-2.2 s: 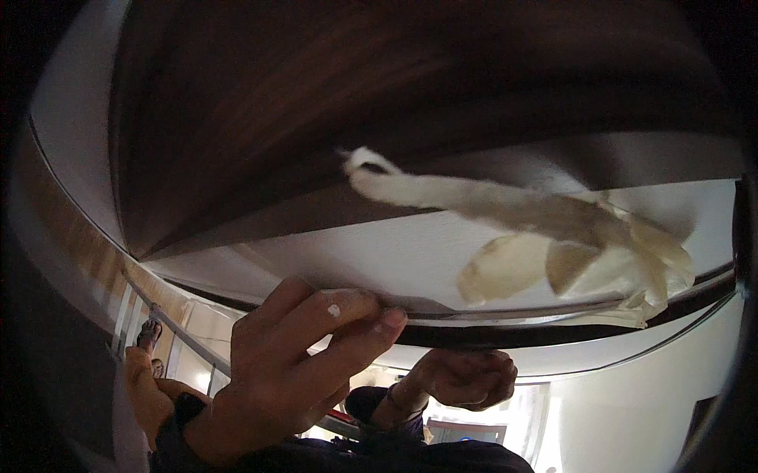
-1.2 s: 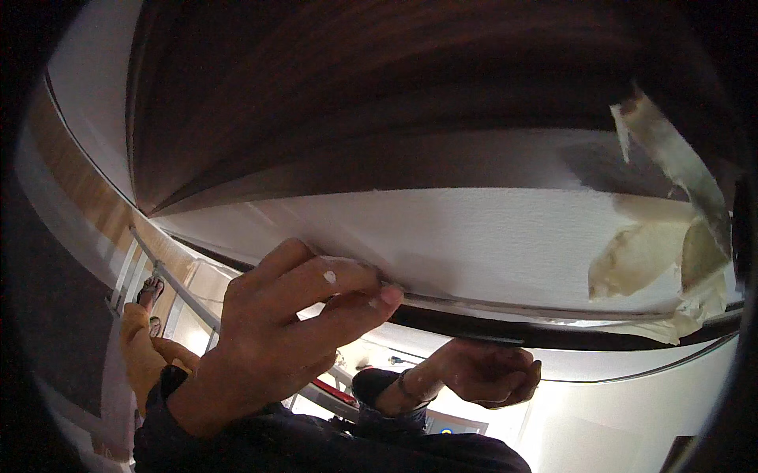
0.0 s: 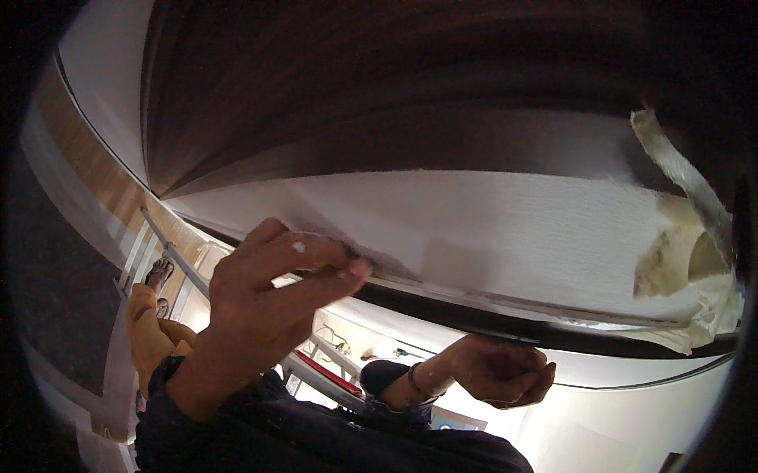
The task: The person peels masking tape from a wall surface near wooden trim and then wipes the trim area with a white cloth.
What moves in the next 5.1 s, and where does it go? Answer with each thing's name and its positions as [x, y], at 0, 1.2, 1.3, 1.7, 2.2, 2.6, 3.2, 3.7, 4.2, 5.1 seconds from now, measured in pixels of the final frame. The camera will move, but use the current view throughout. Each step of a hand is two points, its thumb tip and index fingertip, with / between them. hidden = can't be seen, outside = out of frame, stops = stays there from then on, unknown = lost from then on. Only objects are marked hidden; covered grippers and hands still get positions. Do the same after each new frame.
small utility knife: [374, 267] [465, 297] [415, 281] [472, 286] [566, 291] [417, 282] [414, 285] [532, 297] [433, 269] [509, 279]
left hand: [338, 278]/[362, 275] [397, 311]/[431, 300] [359, 295]/[389, 283] [351, 284]/[381, 272] [496, 308]/[547, 292] [379, 282]/[412, 280] [390, 288]/[411, 282] [496, 308]/[516, 303] [398, 269]/[419, 265] [466, 281]/[480, 284]
right hand: [523, 356]/[542, 366] [520, 373]/[540, 371] [520, 372]/[539, 373] [526, 361]/[539, 357] [525, 373]/[527, 354] [531, 361]/[545, 360] [539, 367]/[544, 352] [536, 383]/[540, 368] [550, 362]/[562, 361] [553, 370]/[573, 356]

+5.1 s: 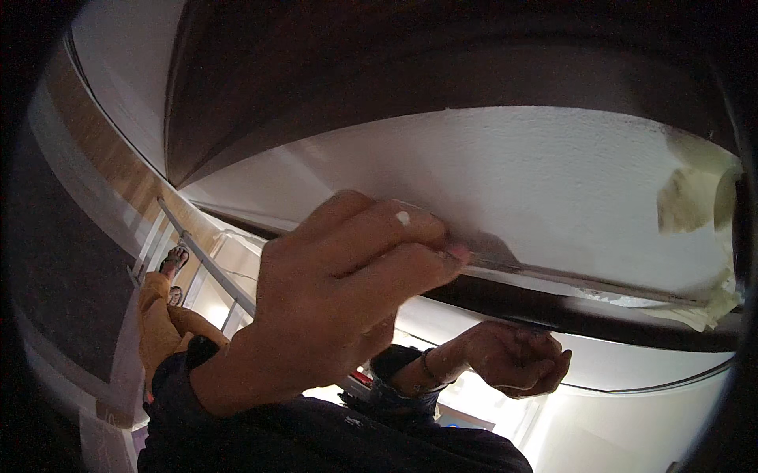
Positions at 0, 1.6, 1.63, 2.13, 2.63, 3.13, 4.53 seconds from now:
small utility knife: [478, 259] [332, 250] [348, 257] [453, 270] [334, 238] [263, 235] [363, 243]
left hand: [432, 260]/[445, 264] [302, 245]/[317, 247] [313, 251]/[327, 253] [408, 270]/[431, 267] [301, 240]/[313, 239] [244, 238]/[243, 232] [321, 242]/[335, 242]
right hand: [547, 366]/[570, 352] [540, 360]/[557, 355] [539, 359]/[555, 354] [532, 370]/[549, 356] [536, 376]/[558, 357] [533, 363]/[558, 358] [539, 369]/[563, 359]

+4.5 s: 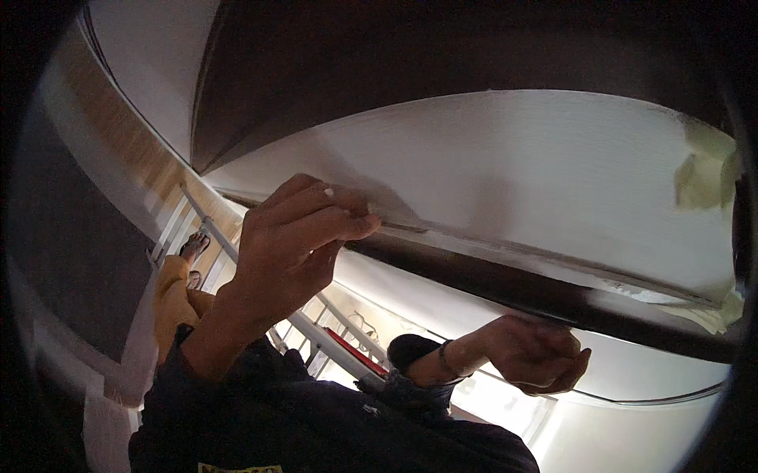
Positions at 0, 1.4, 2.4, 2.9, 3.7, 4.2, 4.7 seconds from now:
cream masking tape strip: [713, 187] [713, 187] [713, 187] [713, 187] [713, 187] [713, 187] [722, 164]
small utility knife: [393, 226] [307, 201] [409, 222] [227, 218] [511, 370] [514, 371] [508, 360]
left hand: [352, 223]/[366, 223] [283, 205]/[292, 200] [371, 219]/[383, 222] [216, 225]/[218, 219] [487, 367]/[494, 367] [548, 385]/[584, 381] unknown
right hand: [556, 366]/[579, 358] [568, 379]/[593, 342] [562, 370]/[584, 350] [572, 374]/[596, 347] [532, 380]/[533, 308] [516, 383]/[520, 344] [515, 368]/[510, 337]

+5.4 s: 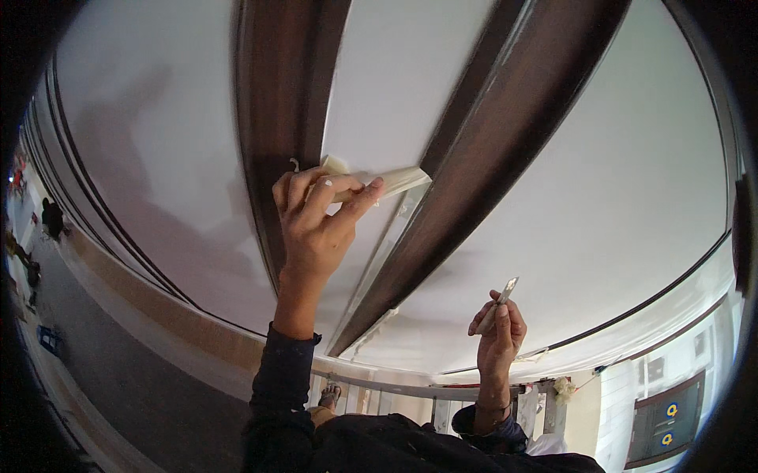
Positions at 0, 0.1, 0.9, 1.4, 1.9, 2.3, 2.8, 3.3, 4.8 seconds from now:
cream masking tape strip: [385, 183] [383, 184] [363, 219] [356, 240] [353, 255] [348, 269] [343, 285] [340, 295] [328, 313]
small utility knife: [497, 305] [496, 305] [476, 299] [491, 298] stops
left hand: [355, 200]/[381, 186] [352, 202]/[377, 187] [330, 235]/[346, 224] [324, 256]/[332, 247] [317, 273]/[324, 265] [310, 290]/[318, 283] [306, 309]/[310, 300] [302, 323]/[307, 314] [277, 349]/[277, 340]
right hand: [505, 305]/[491, 293] [503, 306]/[489, 295] [471, 304]/[467, 300] [486, 302]/[483, 299] stops

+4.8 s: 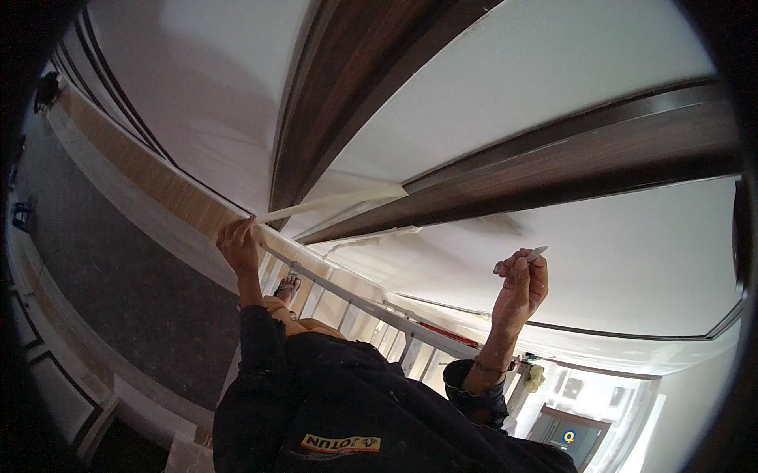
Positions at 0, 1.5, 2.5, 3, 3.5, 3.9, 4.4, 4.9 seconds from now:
cream masking tape strip: [332, 201] [381, 224] stops
small utility knife: [527, 257] [506, 256] [506, 462] [515, 411] [508, 402] [508, 403] [509, 405] [503, 408]
white cloth: hidden hidden [524, 448] [487, 403] [395, 245] [400, 292] [498, 306] [607, 348]
left hand: [248, 227]/[251, 215] [303, 232]/[304, 230] [483, 432]/[511, 416] [510, 345]/[507, 344] [502, 202]/[520, 209] [466, 232]/[483, 246] [537, 234]/[543, 258] [635, 291]/[629, 314]
right hand: [524, 261]/[521, 254] [496, 251]/[472, 240] [515, 459]/[516, 458] [514, 409]/[516, 406] [502, 405]/[512, 398] [507, 408]/[515, 406] [499, 406]/[510, 403] [492, 403]/[504, 401]

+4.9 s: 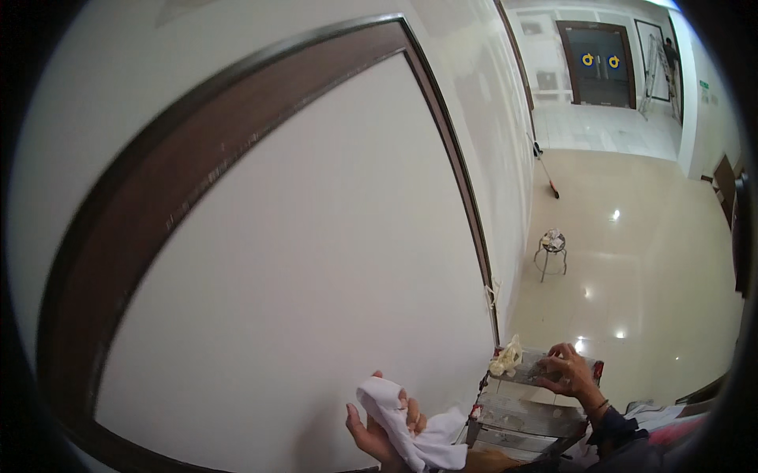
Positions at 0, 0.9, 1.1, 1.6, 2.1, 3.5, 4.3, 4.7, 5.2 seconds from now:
small utility knife: [547, 370] [565, 351] [565, 351] hidden hidden hidden hidden hidden hidden
white cloth: [409, 428] [404, 346] [425, 287] [420, 32] [384, 67] [97, 290] [77, 363] [88, 363] [107, 380]
left hand: [349, 402]/[381, 378] [389, 325]/[371, 336] [438, 290]/[424, 286] outside outside outside outside outside outside
right hand: [541, 382]/[543, 365] [475, 354]/[482, 314] [404, 322]/[406, 283] [420, 36]/[421, 28] [351, 70]/[349, 34] [120, 335]/[62, 301] [105, 415]/[82, 406] [120, 410]/[96, 405] [143, 432]/[122, 425]

